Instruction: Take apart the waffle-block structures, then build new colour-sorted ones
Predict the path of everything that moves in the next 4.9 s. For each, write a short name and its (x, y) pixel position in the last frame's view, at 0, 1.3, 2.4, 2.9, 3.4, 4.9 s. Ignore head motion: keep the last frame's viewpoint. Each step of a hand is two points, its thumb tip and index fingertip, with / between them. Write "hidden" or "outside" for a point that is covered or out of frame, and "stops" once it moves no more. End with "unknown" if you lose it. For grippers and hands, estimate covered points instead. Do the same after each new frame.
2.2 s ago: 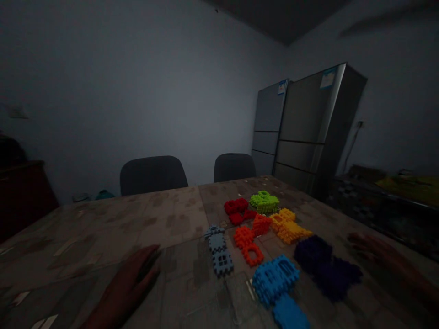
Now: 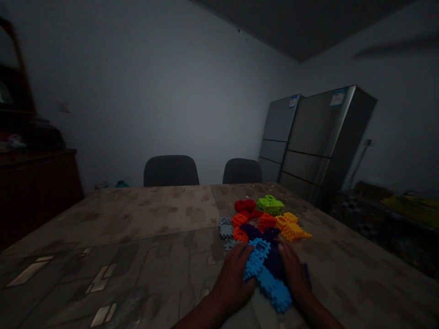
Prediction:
light blue waffle blocks: (259, 261) (173, 276) (145, 292) (146, 276) hidden (122, 278)
dark purple waffle blocks: (274, 254) (192, 270) hidden hidden hidden hidden
orange waffle blocks: (251, 224) (251, 224) (172, 241) (183, 232) hidden hidden
yellow waffle blocks: (292, 228) hidden (183, 277) (198, 262) stops
red waffle blocks: (247, 208) (247, 208) (247, 208) (247, 208) (240, 208) (167, 231)
lime green waffle blocks: (271, 205) (271, 205) (271, 205) (271, 205) (259, 207) (201, 242)
left hand: (250, 285)/(253, 249) (163, 260)/(164, 244) (145, 244)/(150, 241) (163, 231)/(160, 233) (224, 221)/(228, 200) unknown

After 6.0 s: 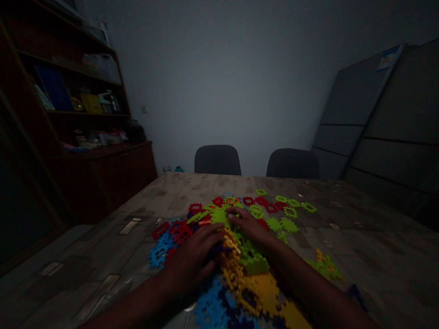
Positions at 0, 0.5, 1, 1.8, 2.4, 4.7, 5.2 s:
mixed-colour pile of waffle blocks: (230, 249) (223, 258) (230, 255) (217, 248) (215, 251) (222, 252) (228, 243)
left hand: (210, 258)/(225, 243) (170, 313)/(187, 283) outside/(260, 316) (159, 247)/(162, 234) (177, 225)/(181, 217) unknown
right hand: (227, 216)/(223, 214) outside/(256, 257) (284, 313)/(270, 269) (185, 255)/(184, 226) (233, 222)/(224, 211) (233, 269)/(225, 249) (276, 198)/(274, 199)

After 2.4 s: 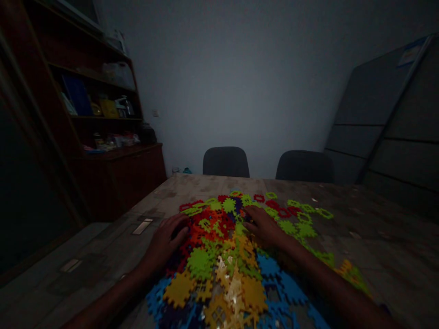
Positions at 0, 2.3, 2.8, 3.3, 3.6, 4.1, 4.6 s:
mixed-colour pile of waffle blocks: (226, 256) (234, 257) (238, 248) (236, 244) (231, 247) (233, 255) (243, 263)
right hand: (244, 226)/(235, 214) (246, 277)/(237, 255) (289, 203)/(287, 203) (291, 213)/(292, 214) (268, 243)/(265, 224) (304, 254)/(296, 229) outside/(309, 307)

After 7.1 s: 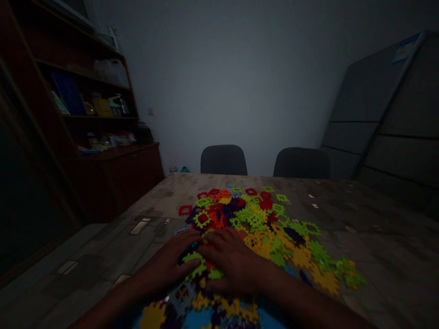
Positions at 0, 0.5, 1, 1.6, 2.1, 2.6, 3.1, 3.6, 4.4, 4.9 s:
mixed-colour pile of waffle blocks: (240, 245) (231, 252) (238, 251) (238, 248) (236, 254) (235, 261) (236, 255) (241, 264) (237, 250) (234, 228)
left hand: (195, 260)/(201, 241) (193, 236)/(198, 223) (215, 233)/(220, 220) (208, 214)/(210, 208) (197, 226)/(200, 219) outside/(172, 292) (216, 299)/(231, 263) outside/(179, 295) (207, 218)/(207, 204) (214, 191)/(213, 187)
right hand: (207, 289)/(200, 251) (261, 245)/(253, 239) (284, 220)/(278, 210) (285, 213)/(280, 210) unknown

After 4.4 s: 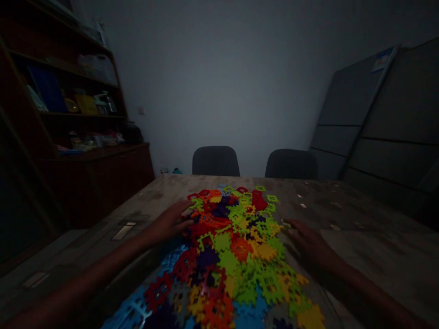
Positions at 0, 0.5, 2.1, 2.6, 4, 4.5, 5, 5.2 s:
mixed-colour pile of waffle blocks: (226, 251) (225, 233) (219, 246) (223, 256) (209, 273) (209, 271) (211, 266) (211, 266)
left hand: (195, 219)/(196, 205) (205, 192)/(204, 188) (205, 195)/(205, 190) (209, 210)/(209, 204) outside outside outside (206, 261)/(218, 252)

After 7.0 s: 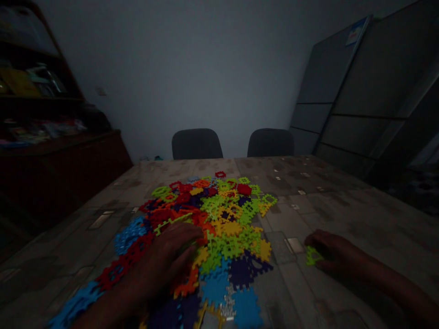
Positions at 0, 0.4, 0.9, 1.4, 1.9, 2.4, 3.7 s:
lime green triangle piece: (313, 256) (297, 263) (296, 255) (262, 262) (229, 270) (249, 258) hidden
left hand: (195, 246)/(204, 236) (204, 244)/(222, 245) (219, 257)/(221, 255) (206, 237)/(210, 235) (208, 244)/(210, 248) (211, 259)/(219, 261) (228, 248)/(228, 242)
right hand: (321, 264)/(308, 252) (310, 271)/(296, 257) (302, 262)/(293, 253) (264, 271)/(258, 255) (236, 284)/(225, 259) (255, 268)/(245, 245) unknown

